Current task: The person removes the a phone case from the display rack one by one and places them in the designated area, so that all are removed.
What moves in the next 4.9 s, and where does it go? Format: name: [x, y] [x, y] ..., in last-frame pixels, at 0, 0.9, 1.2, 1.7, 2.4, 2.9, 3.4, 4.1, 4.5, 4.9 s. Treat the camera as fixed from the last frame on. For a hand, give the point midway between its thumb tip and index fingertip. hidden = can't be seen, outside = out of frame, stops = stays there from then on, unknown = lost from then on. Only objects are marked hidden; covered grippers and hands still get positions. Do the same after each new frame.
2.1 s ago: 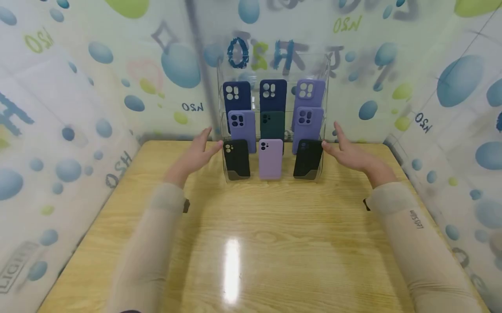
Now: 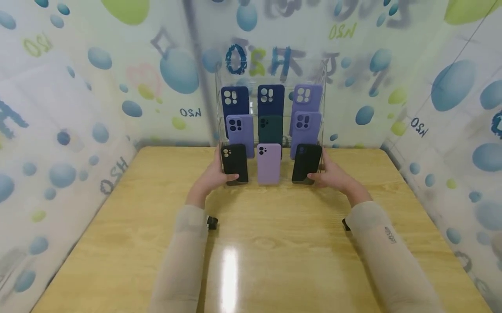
black phone case: [307, 163] [307, 163] [307, 163] [307, 163] [306, 165] [307, 166] [302, 157] [253, 201] [249, 220] [238, 222]
right hand: [309, 158] [310, 159] [310, 160] [313, 148] [312, 154] [309, 155] [310, 144] [255, 179] [248, 197] [240, 201]

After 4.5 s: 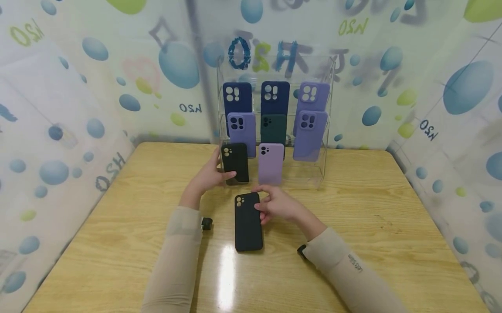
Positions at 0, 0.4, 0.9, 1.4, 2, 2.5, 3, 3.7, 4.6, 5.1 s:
black phone case: [249, 222] [238, 224] [235, 226] [232, 228] stops
pinkish lilac phone case: [271, 163] [271, 163] [271, 163] [271, 163] [271, 163] [270, 165] [265, 165] [258, 192] [257, 227] [257, 227]
right hand: [248, 199] [241, 203] [239, 207] [238, 217] [254, 161] [272, 155] [267, 156] [266, 177] [261, 211] [260, 213]

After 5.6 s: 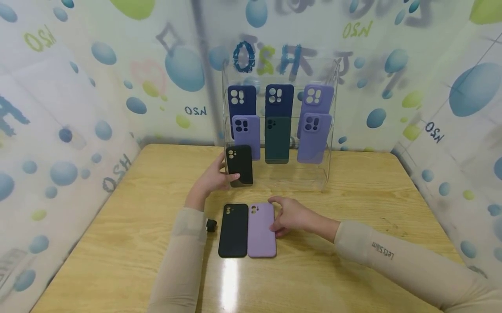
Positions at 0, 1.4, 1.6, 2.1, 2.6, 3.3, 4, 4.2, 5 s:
black phone case: [239, 164] [239, 164] [239, 164] [239, 165] [238, 167] [241, 160] [264, 163] [267, 168] [281, 202]
right hand: [265, 216] [249, 174] [245, 163] [243, 159] [244, 161] [245, 155] [268, 154] [272, 159] [287, 188]

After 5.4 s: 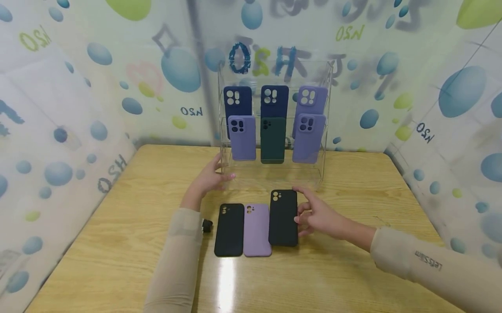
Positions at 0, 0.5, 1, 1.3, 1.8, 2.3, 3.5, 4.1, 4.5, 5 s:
black phone case: [283, 217] [285, 228] [283, 230] [282, 229] stops
right hand: [289, 203] [289, 214] [287, 215] [287, 215] [286, 217] [284, 217] [280, 189] [292, 150] [307, 122] [315, 119]

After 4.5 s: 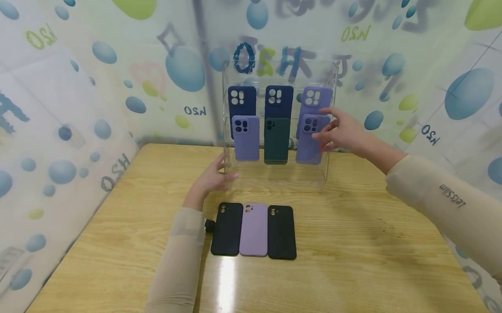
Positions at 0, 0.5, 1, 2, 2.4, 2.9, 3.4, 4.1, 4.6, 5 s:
periwinkle purple phone case: [312, 139] [312, 139] [312, 140] [301, 141] [305, 121] [291, 138] [299, 173] [313, 222] [311, 229] [311, 228]
right hand: [311, 122] [319, 119] [318, 126] [305, 130] [311, 112] [300, 125] [311, 157] [318, 204] [314, 211] [315, 215]

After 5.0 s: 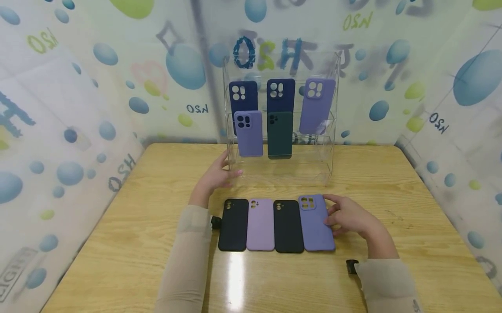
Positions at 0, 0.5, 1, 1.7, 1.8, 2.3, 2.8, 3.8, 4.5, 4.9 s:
dark green phone case: [280, 135] [280, 135] [280, 135] [280, 135] [280, 135] [279, 135] [280, 136] [281, 138] [286, 133] [300, 136]
right hand: [320, 209] [323, 210] [321, 198] [295, 122] [292, 118] [282, 120] [284, 126] [285, 129] [291, 126] [307, 128]

